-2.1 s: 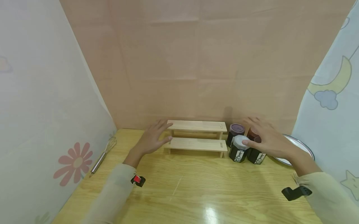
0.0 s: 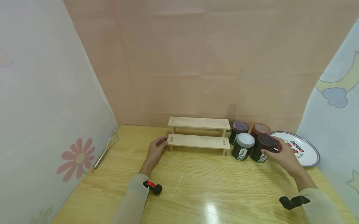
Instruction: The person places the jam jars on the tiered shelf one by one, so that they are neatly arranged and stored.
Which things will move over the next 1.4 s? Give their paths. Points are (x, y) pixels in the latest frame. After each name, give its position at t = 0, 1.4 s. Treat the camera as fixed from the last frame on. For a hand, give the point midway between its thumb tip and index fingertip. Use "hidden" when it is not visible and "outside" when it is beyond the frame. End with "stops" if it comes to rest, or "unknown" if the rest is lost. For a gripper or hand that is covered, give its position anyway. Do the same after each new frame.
jam jar with dark brown lid: (263, 148) (276, 128)
right hand: (271, 144) (287, 123)

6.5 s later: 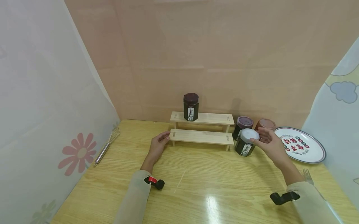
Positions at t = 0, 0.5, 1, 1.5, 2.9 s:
jam jar with white lid: (247, 142) (247, 142) (247, 143) (251, 141) (231, 117)
right hand: (260, 135) (254, 137) (254, 138) (258, 135) (237, 108)

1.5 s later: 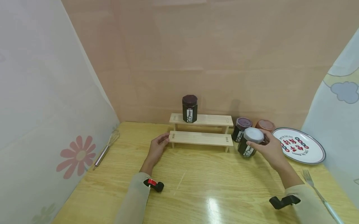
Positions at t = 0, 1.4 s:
jam jar with white lid: (250, 142) (230, 118)
right hand: (257, 137) (235, 109)

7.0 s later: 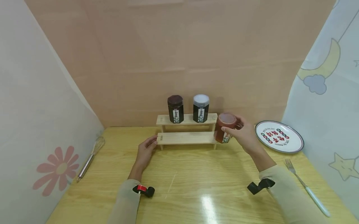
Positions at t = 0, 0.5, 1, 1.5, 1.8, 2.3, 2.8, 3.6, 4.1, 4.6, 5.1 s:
red-orange jam jar: (225, 128) (206, 130) (192, 130) (187, 131) (187, 132) (184, 131) (178, 130) stops
right hand: (231, 121) (210, 124) (195, 124) (189, 125) (190, 126) (190, 128) (183, 127) (183, 127) (209, 122) (236, 113) (237, 119)

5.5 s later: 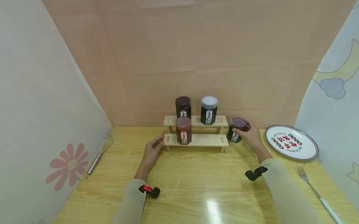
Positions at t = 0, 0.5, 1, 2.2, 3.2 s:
jam jar with purple lid: (236, 130) (238, 131) (241, 130) (214, 134) (210, 133)
right hand: (243, 124) (244, 125) (247, 123) (218, 128) (217, 132)

